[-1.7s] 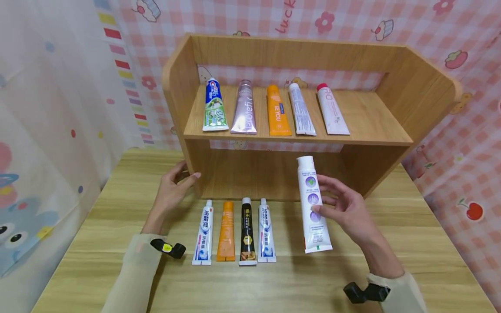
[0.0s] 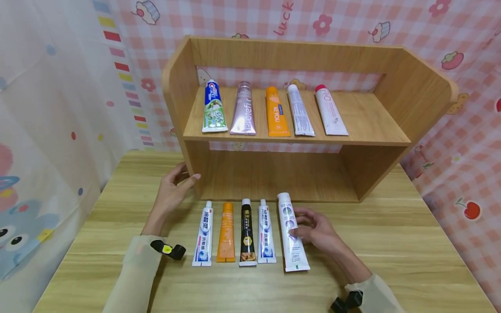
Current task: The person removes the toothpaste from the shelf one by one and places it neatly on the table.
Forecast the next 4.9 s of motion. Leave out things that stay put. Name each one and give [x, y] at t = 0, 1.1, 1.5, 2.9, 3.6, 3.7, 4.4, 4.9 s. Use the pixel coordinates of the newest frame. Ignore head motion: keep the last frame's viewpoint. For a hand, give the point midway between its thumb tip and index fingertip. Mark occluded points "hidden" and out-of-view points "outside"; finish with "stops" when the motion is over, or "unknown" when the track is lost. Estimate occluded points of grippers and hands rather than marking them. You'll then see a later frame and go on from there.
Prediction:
right hand: [288, 218] [287, 224] [288, 221] [302, 192] [314, 176] [316, 172] [330, 150] [340, 133]

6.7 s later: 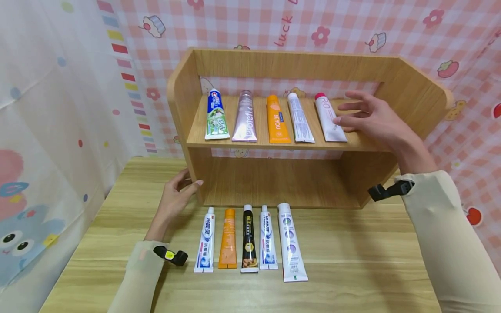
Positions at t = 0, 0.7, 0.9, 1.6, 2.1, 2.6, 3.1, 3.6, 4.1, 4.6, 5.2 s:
white toothpaste tube with pink cap: [330, 118] [329, 118] [329, 118] [328, 118] [331, 115] [331, 116] [334, 120] [337, 128] [339, 142] [333, 159] [331, 180]
right hand: [333, 108] [325, 111] [321, 115] [321, 115] [326, 113] [325, 113] [329, 117] [332, 126] [333, 140] [328, 155] [325, 176]

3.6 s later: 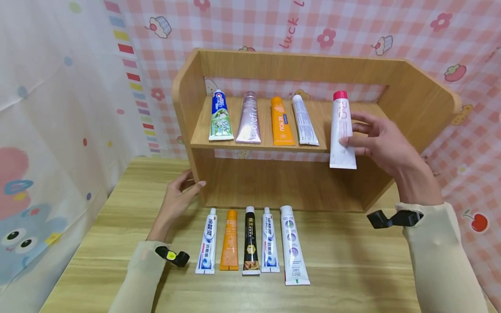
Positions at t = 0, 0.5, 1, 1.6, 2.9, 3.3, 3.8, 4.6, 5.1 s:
white toothpaste tube with pink cap: [342, 130] [344, 145] [338, 162] [335, 183] [322, 217] [318, 226] [316, 235] [314, 240] [315, 241]
right hand: [337, 128] [337, 143] [333, 158] [329, 179] [316, 212] [313, 219] [311, 227] [308, 231] [311, 236]

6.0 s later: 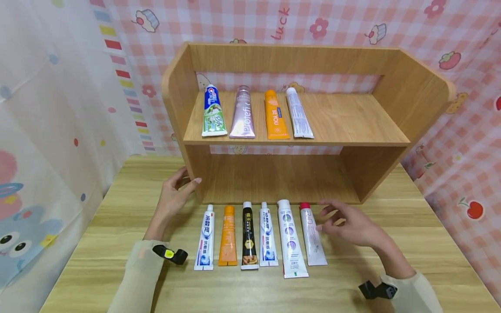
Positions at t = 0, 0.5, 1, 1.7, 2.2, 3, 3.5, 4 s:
right hand: [313, 213] [311, 196] [318, 179] [331, 158] [330, 135] [322, 110] [316, 104] [307, 101]

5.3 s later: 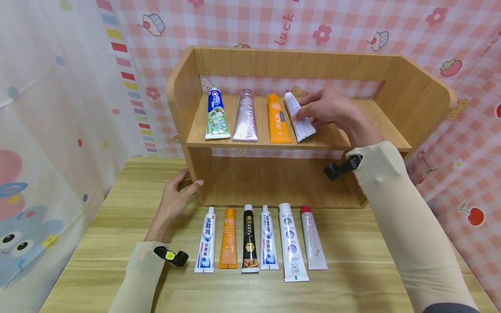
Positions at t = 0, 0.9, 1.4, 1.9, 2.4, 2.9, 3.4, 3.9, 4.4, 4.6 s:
slim white toothpaste tube with fine print: [298, 116] [304, 115] [307, 115] [313, 118] [319, 127] [329, 145] [333, 160] [334, 185] [333, 202] [332, 208]
right hand: [292, 115] [298, 111] [302, 111] [308, 113] [315, 122] [322, 140] [328, 155] [327, 179] [326, 194] [326, 199]

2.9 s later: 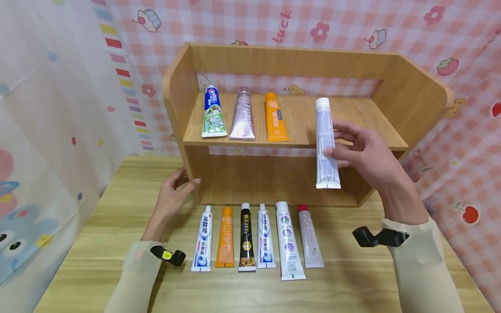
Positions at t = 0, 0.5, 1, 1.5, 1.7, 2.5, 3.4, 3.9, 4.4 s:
slim white toothpaste tube with fine print: [326, 143] [330, 159] [331, 184] [330, 201] [330, 207] [329, 224] [328, 236] stops
right hand: [320, 138] [325, 154] [324, 177] [323, 193] [323, 198] [325, 215] [321, 226] [323, 228] [326, 227]

